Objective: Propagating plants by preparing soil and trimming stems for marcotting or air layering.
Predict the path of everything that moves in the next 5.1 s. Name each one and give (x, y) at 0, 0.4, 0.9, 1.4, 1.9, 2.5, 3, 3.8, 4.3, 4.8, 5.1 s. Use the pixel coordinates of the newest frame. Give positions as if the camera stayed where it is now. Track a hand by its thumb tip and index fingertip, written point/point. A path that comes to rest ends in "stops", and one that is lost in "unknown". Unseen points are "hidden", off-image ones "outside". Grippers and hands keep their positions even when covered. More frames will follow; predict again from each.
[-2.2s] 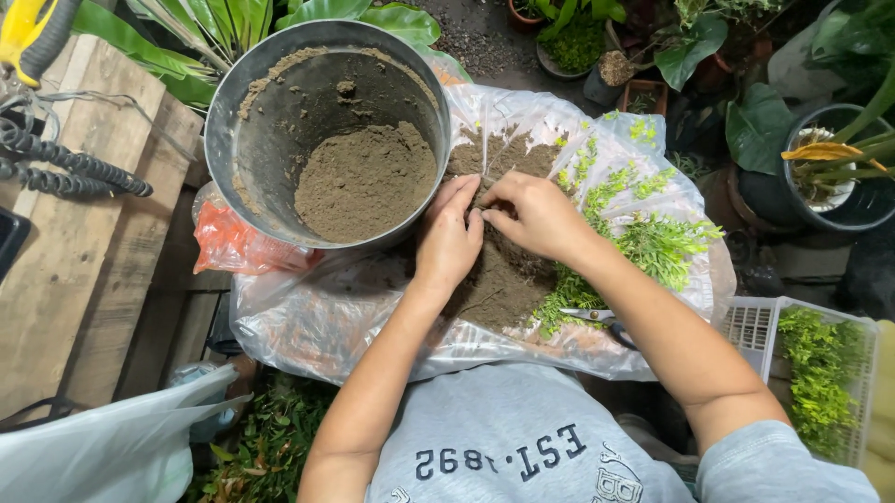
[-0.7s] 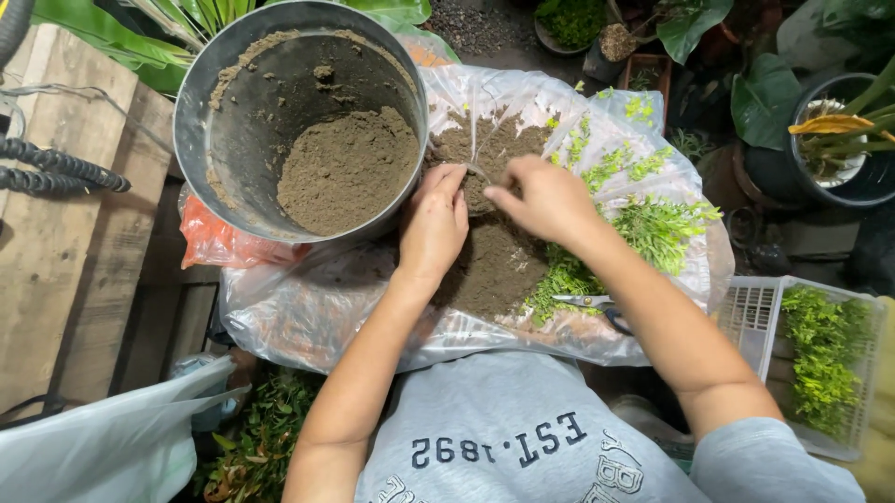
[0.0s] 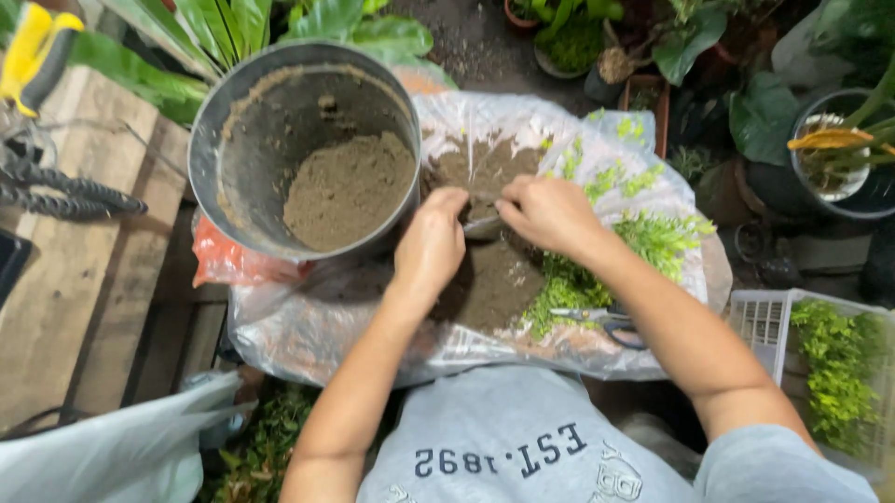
small clear plastic bag of soil: (481, 217) (471, 220) (470, 221) (472, 226) (477, 201) (477, 181) (481, 195) (472, 216) (471, 235) (468, 230) (466, 225)
left hand: (451, 221)/(463, 195) (455, 217)/(465, 193) (452, 219)/(461, 194) (451, 220)/(459, 196) (457, 205)/(463, 177) (463, 199)/(468, 165) (466, 199)/(474, 170) (454, 228)/(462, 198) (469, 244)/(475, 209) (459, 235)/(464, 207) (452, 232)/(462, 205)
right hand: (503, 206)/(509, 204) (490, 235)/(486, 224) (502, 236)/(496, 232) (504, 238)/(481, 224) (487, 259)/(480, 254) (469, 233)/(476, 198) (450, 301)/(456, 270) (496, 239)/(488, 244) (526, 204)/(494, 210) (490, 250)/(472, 226) (482, 218)/(463, 213)

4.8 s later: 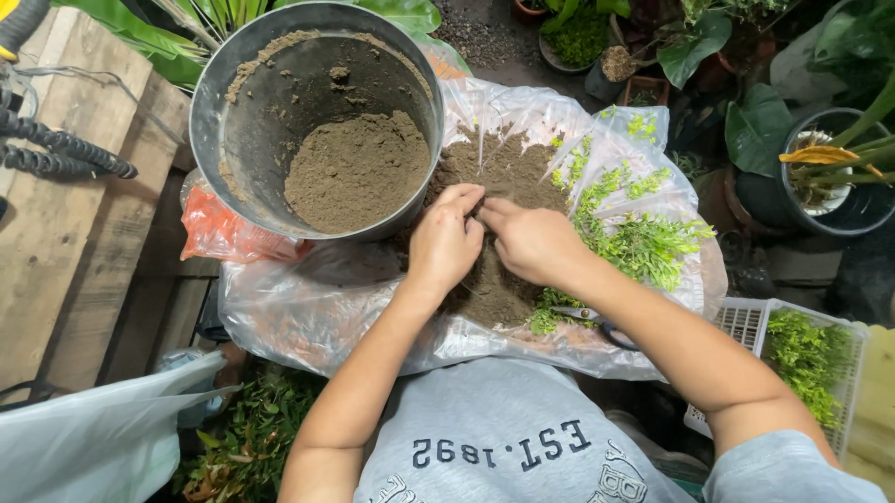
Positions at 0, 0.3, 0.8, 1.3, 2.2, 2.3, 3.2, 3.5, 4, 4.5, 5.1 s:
small clear plastic bag of soil: (481, 215) (482, 209) (475, 207) (471, 205) (468, 203) (469, 204) (464, 207) (465, 207) (469, 204) stops
left hand: (473, 219)/(479, 191) (466, 216)/(478, 189) (463, 216)/(469, 202) (457, 213)/(464, 201) (464, 198)/(463, 185) (461, 200)/(465, 186) (453, 202)/(459, 187) (447, 202)/(460, 187) (453, 200)/(458, 184) (448, 195)/(453, 173) (456, 191)/(460, 170)
right hand: (502, 237)/(485, 211) (501, 203)/(480, 197) (332, 177)/(308, 148) (337, 218)/(330, 189) (500, 132)/(487, 139) (496, 169)/(492, 177) (466, 202)/(469, 193) (476, 197)/(478, 189) (476, 184)/(486, 178) (475, 182)/(468, 168) (491, 232)/(492, 220)

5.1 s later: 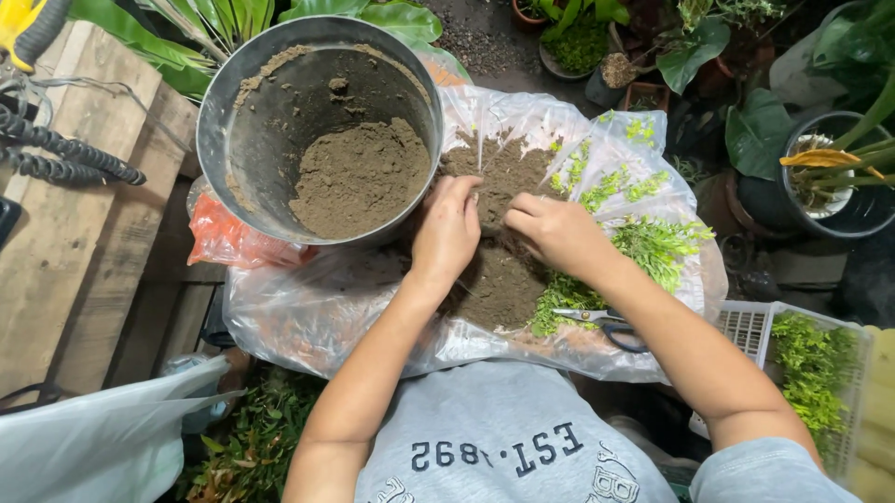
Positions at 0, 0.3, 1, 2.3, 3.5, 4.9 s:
small clear plastic bag of soil: (492, 212) (499, 215) (509, 221) (523, 202) (536, 189) (530, 188)
left hand: (475, 199)/(479, 179) (478, 198)/(487, 181) (479, 190)/(508, 189) (479, 174)/(503, 156) (504, 167)/(556, 182) (564, 207)/(525, 134)
right hand: (510, 239)/(512, 227) (513, 227)/(519, 220) (525, 207)/(527, 198) (562, 196)/(555, 208) (569, 203)/(573, 180) (535, 172)/(552, 157)

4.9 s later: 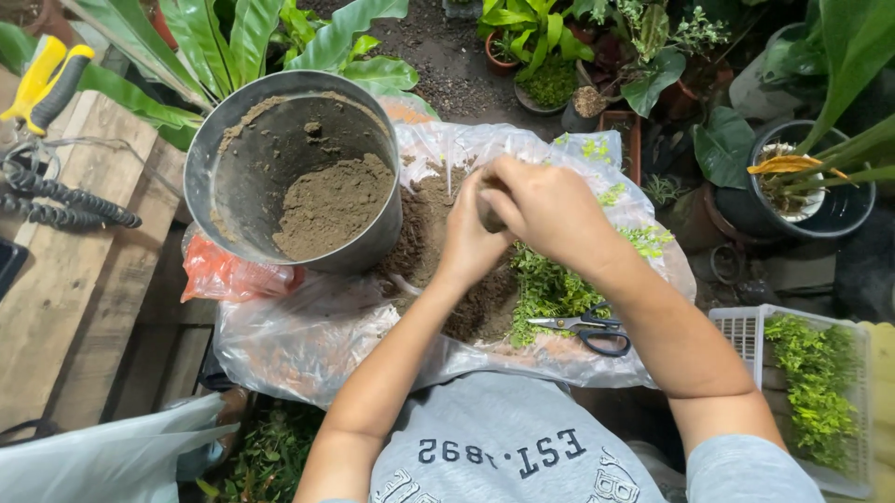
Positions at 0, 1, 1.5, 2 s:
small clear plastic bag of soil: (492, 207) (482, 188) (466, 171) (444, 141)
left hand: (528, 222)/(486, 159) (491, 190)/(495, 167) (482, 178)/(482, 152) (470, 161)/(446, 124)
right hand: (491, 191)/(505, 176) (528, 211)/(533, 201) (507, 217)/(507, 189) (489, 191)/(487, 154)

